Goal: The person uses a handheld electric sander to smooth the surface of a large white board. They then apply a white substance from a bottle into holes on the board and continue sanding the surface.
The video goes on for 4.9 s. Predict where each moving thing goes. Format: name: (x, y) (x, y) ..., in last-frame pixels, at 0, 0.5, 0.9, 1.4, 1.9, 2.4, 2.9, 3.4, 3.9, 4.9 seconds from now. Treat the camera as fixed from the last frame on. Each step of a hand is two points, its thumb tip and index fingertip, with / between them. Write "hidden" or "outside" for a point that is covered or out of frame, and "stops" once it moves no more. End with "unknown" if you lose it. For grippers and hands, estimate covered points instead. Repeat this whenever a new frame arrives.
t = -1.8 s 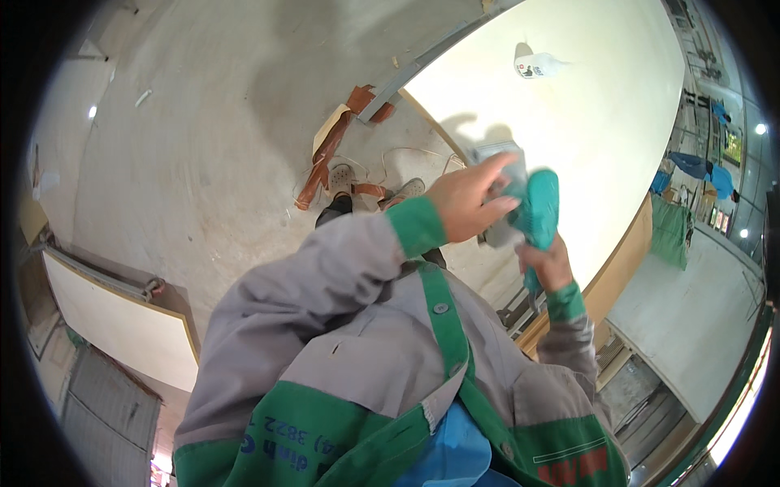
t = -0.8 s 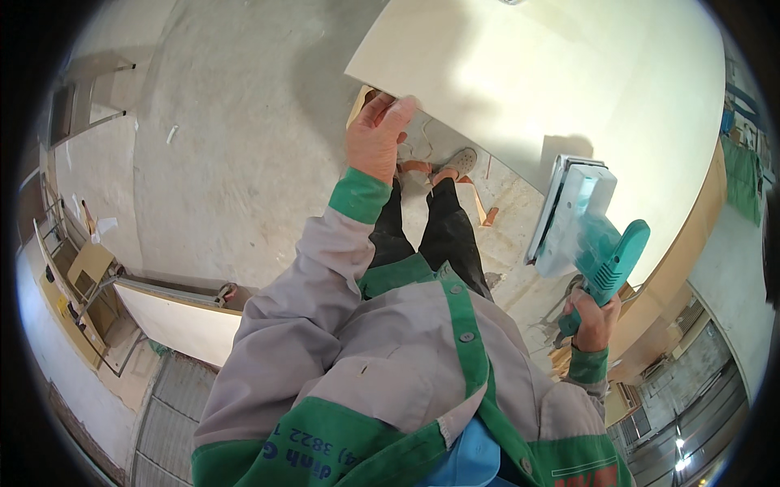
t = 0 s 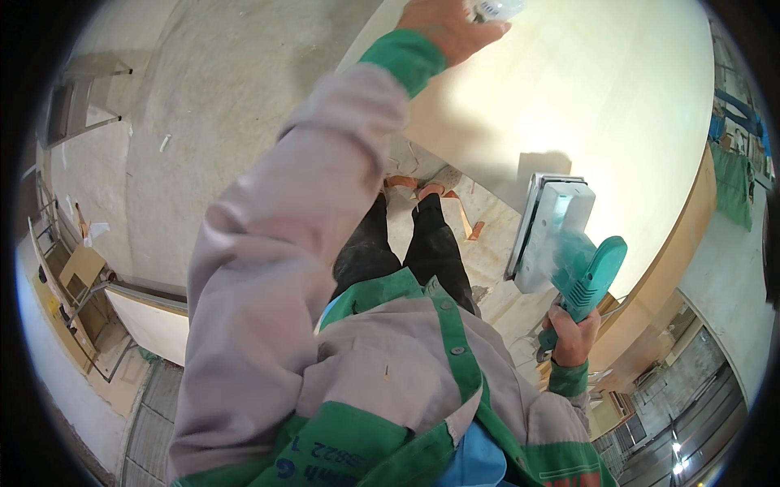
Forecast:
teal and silver electric sander: (568, 248) (574, 245) (578, 244) (577, 245) (576, 245) (576, 244) (576, 241) (358, 66) (372, 69) (460, 129)
small white plastic glue bottle: (495, 7) (348, 209) (351, 191) (337, 172) (336, 164) (328, 161) (314, 155) (230, 166) (247, 243) (290, 277)
left hand: (505, 26)/outside (369, 223)/(349, 187) (367, 209)/(351, 167) (330, 186)/(342, 152) (325, 176)/(342, 147) (318, 173)/(334, 143) (311, 167)/(311, 134) (244, 171)/(212, 154) (258, 246)/(230, 238) (298, 279)/(277, 268)
right hand: (558, 309)/(557, 302) (561, 307)/(564, 299) (567, 306)/(570, 297) (568, 307)/(569, 298) (567, 307)/(568, 298) (567, 304)/(568, 294) (572, 300)/(574, 287) (416, 108)/(424, 90) (416, 114)/(422, 105) (515, 190)/(526, 193)

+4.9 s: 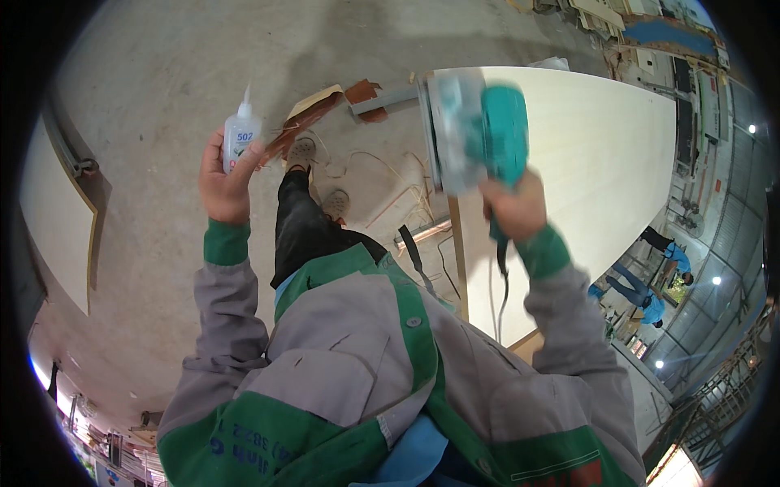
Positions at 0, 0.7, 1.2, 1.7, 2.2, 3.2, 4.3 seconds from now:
teal and silver electric sander: (479, 131) (470, 67) (467, 118) (466, 65) (486, 244) (498, 297) (506, 283)
small white plastic glue bottle: (241, 141) (264, 114) (281, 94) (246, 98) (507, 76) (524, 120) (524, 120)
left hand: (256, 143)/(239, 124) (276, 120)/(262, 93) (291, 106)/(278, 78) (257, 107)/(245, 85) (497, 97)/(498, 62) (439, 112)/(437, 70) (430, 121)/(430, 73)
right hand: (486, 185)/(486, 194) (479, 99)/(473, 103) (478, 165)/(475, 164) (467, 97)/(473, 110) (473, 286)/(472, 287) (482, 339)/(477, 335) (492, 328)/(486, 325)

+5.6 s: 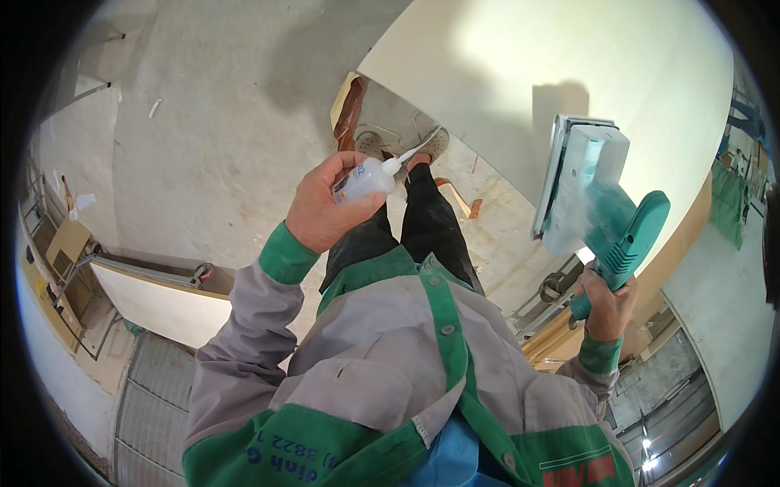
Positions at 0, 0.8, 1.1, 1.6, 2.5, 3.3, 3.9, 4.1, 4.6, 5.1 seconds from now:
teal and silver electric sander: (597, 207) (595, 211) (594, 207) (593, 208) (595, 207) (454, 118) (412, 61) (447, 70) (384, 57) (391, 45)
small white plastic glue bottle: (364, 183) (349, 180) (340, 171) (336, 174) (350, 177) (226, 173) (229, 185) (238, 179) (247, 208) (260, 230)
left hand: (378, 197)/(370, 163) (364, 188)/(358, 167) (353, 179)/(346, 158) (351, 180)/(343, 160) (364, 185)/(359, 166) (205, 174)/(232, 140) (203, 194)/(230, 149) (209, 192)/(235, 143) (235, 223)/(235, 187) (244, 245)/(243, 210)
right hand: (589, 275)/(591, 265) (587, 278)/(589, 268) (588, 275)/(587, 265) (589, 275)/(589, 263) (589, 276)/(591, 267) (470, 163)/(473, 136) (473, 133)/(469, 104) (495, 136)/(509, 131) (447, 102)/(465, 98) (443, 110)/(457, 103)

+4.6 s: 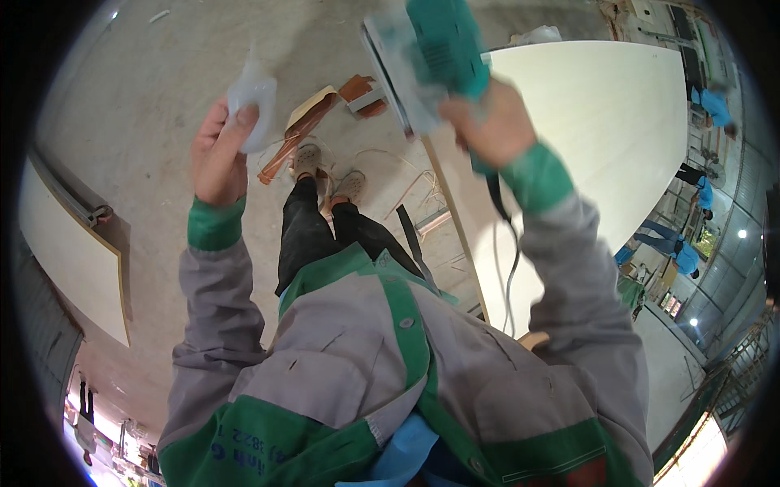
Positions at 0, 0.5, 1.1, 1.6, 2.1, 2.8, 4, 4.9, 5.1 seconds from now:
teal and silver electric sander: (428, 63) (444, 58) (432, 86) (485, 209) (542, 239) (537, 234) (538, 232) stops
small white plastic glue bottle: (251, 110) (258, 127) (274, 143) (339, 172) (395, 200) (418, 194) (423, 201) (429, 215) (426, 215)
left hand: (239, 111)/(250, 89) (242, 129)/(253, 106) (267, 139)/(274, 119) (341, 170)/(341, 151) (407, 198)/(398, 183) (431, 185)/(420, 180) (435, 189)/(426, 185) (441, 205)/(430, 199) (435, 207)/(424, 192)
right hand: (451, 107)/(458, 113) (450, 109)/(454, 112) (441, 117)/(441, 113) (493, 252)/(495, 246) (535, 285)/(532, 280) (536, 281)/(531, 276) (537, 278)/(531, 273) (537, 278)/(531, 272) (539, 273)/(535, 267)

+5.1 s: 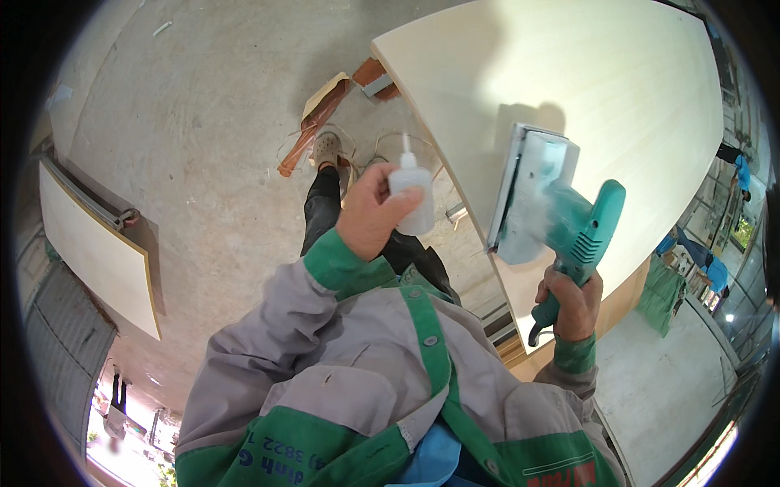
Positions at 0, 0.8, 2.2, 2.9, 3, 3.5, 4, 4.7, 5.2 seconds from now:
teal and silver electric sander: (555, 211) (381, 31) (460, 86) (494, 182) (464, 112) (496, 181) (473, 332) (464, 280) (353, 99)
small white plastic glue bottle: (412, 200) (243, 142) hidden (564, 37) stops
left hand: (411, 189)/(406, 173) (230, 131)/(248, 115) outside (517, 3)/outside outside (335, 6)/outside (409, 100)/(449, 27) (406, 78)/(391, 25) (320, 65)/(340, 88)
right hand: (551, 269)/(549, 261) (414, 66)/(417, 50) (493, 147)/(493, 124) (498, 241)/(509, 220) (465, 171)/(481, 151) (482, 235)/(485, 231) (440, 362)/(444, 359) (417, 327)/(425, 326) (327, 184)/(382, 130)

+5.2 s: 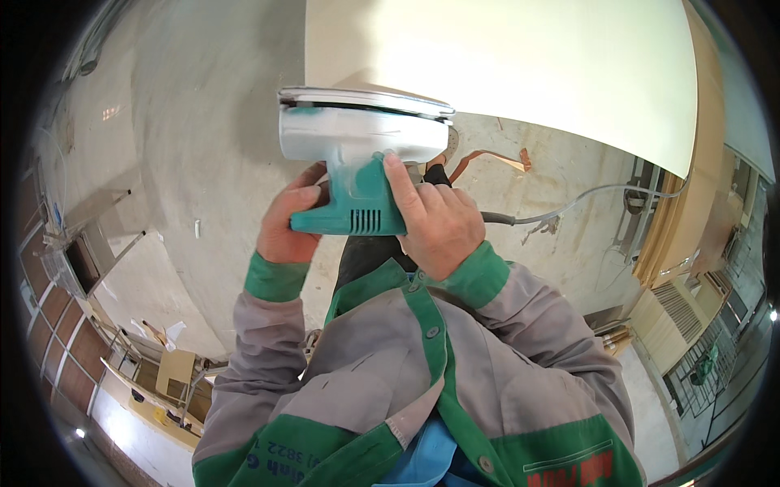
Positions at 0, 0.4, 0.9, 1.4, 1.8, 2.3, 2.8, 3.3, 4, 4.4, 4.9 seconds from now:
teal and silver electric sander: (361, 161) (594, 166) (573, 116) (573, 103) (572, 96) (426, 91) (454, 100) (623, 104) (634, 31) (382, 77) outside
small white plastic glue bottle: outside outside outside outside outside outside outside outside outside (207, 19) (307, 154)
left hand: (313, 179)/(346, 161) (495, 179)/(487, 139) (375, 103)/(322, 68) (366, 106)/(343, 103) (409, 112)/(387, 105) (242, 116)/(245, 104) (409, 37)/(408, 31) (623, 50)/(619, 39) outside (251, 5)/(212, 25) (345, 126)/(303, 126)
right hand: (416, 219)/(404, 157) (595, 226)/(605, 203) (593, 182)/(598, 162) (596, 171)/(599, 151) (603, 166)/(602, 144) (492, 153)/(486, 86) (485, 165)/(485, 99) (622, 138)/(621, 115) (652, 66)/(650, 73) (466, 115)/(460, 89) (568, 8)/(571, 14)

